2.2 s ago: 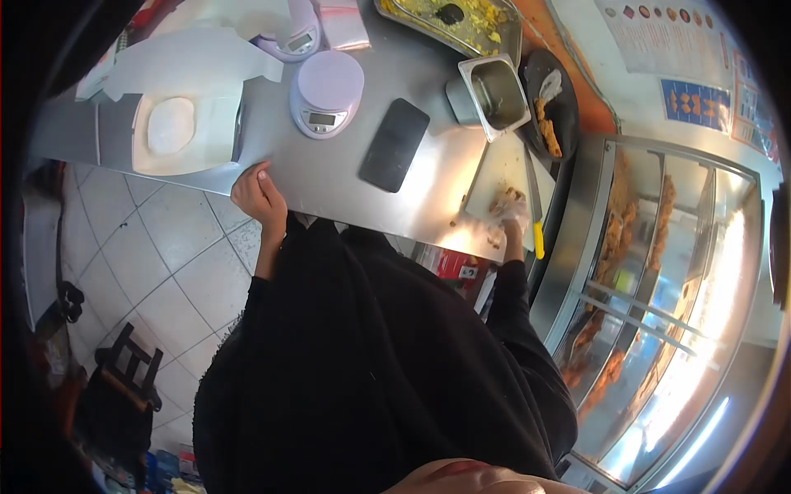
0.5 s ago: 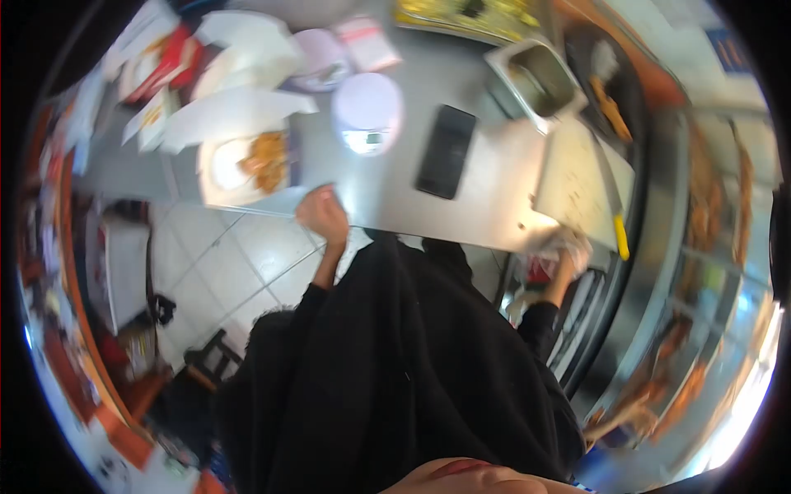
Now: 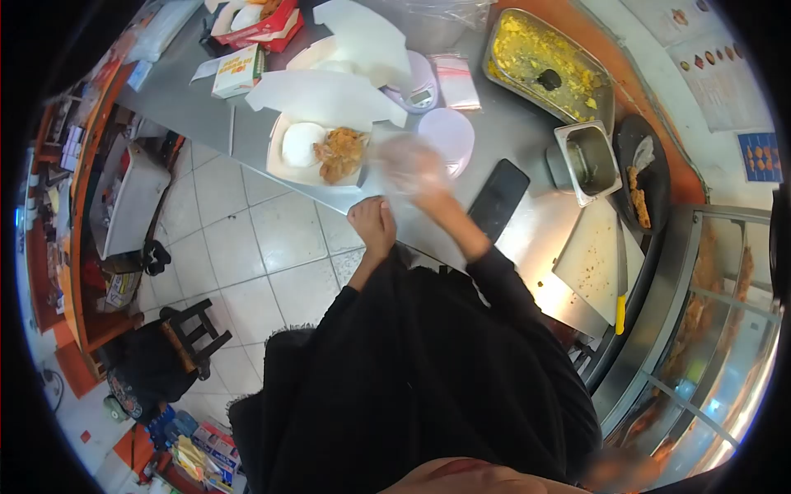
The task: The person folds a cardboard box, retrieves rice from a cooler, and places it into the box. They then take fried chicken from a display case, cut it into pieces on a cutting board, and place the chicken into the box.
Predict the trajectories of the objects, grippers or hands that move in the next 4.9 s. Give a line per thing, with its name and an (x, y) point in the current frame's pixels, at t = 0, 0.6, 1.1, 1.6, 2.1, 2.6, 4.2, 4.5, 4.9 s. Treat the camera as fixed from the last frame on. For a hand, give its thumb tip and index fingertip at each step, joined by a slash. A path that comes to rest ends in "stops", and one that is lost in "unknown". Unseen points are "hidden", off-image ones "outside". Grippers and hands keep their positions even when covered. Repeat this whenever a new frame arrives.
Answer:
golden fried chicken piece: (640, 206) (643, 203) (627, 252) (603, 265) stops
dark reddish fried chicken piece: hidden hidden hidden hidden hidden hidden outside (652, 449) (613, 285)
left hand: (385, 203)/(385, 197) (392, 201)/(392, 197) (522, 203)/(517, 196) (598, 249)/(597, 246) (629, 270)/(629, 270) (637, 300)/(637, 301) (620, 313)/(620, 315) (627, 298)/(626, 298) (610, 289)/(609, 284)
right hand: (389, 162)/(386, 154) (647, 213)/(654, 211) (627, 257)/(627, 264) (625, 292)/(632, 287) (629, 311)/(633, 308) (636, 474)/(634, 480) outside (650, 455)/(652, 453) (626, 293)/(628, 299)

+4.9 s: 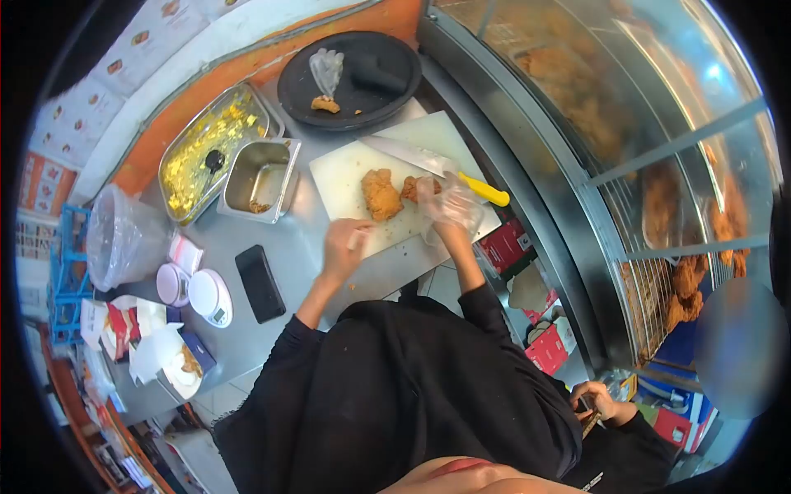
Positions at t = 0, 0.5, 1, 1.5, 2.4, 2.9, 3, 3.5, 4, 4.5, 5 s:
golden fried chicken piece: (381, 194) (375, 191) (345, 199) stops
yellow-handled knife: (442, 167) (442, 167) (442, 167) (437, 164) (450, 200) (451, 212) (449, 213) (447, 207) (459, 168) (452, 178) (452, 178)
left hand: (367, 228)/(367, 223) (416, 285)/(413, 280) (362, 287)/(362, 284) (387, 263)/(388, 260) (437, 151)/(440, 124) (421, 155)/(429, 132) (419, 153)/(425, 131) (413, 160)/(421, 135) (328, 170)/(329, 150) (307, 228)/(309, 213) (264, 283)/(268, 268)
right hand: (422, 185)/(447, 175) (376, 209)/(389, 161) (365, 191)/(378, 163) (447, 175)/(461, 154) (462, 214)/(466, 213) (454, 214)/(463, 213) (454, 216)/(463, 215) (457, 215)/(462, 210) (461, 181)/(479, 179) (429, 186)/(442, 186) (315, 281)/(312, 269)

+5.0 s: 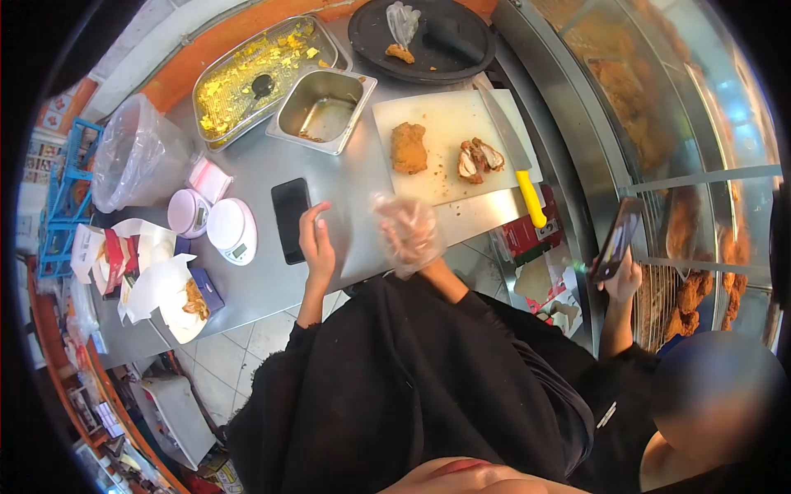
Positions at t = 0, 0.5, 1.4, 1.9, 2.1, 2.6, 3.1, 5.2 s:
left hand: (319, 216)/(324, 201) (265, 241)/(272, 225) (277, 235)/(289, 223) (281, 235)/(294, 225) (283, 236)/(296, 227) unknown
right hand: (382, 222)/(382, 208) (362, 248)/(362, 240) (370, 247)/(369, 242) (373, 249)/(374, 243) (374, 249)/(376, 243) (377, 249)/(379, 245) (380, 248)/(380, 242) (387, 230)/(391, 213)

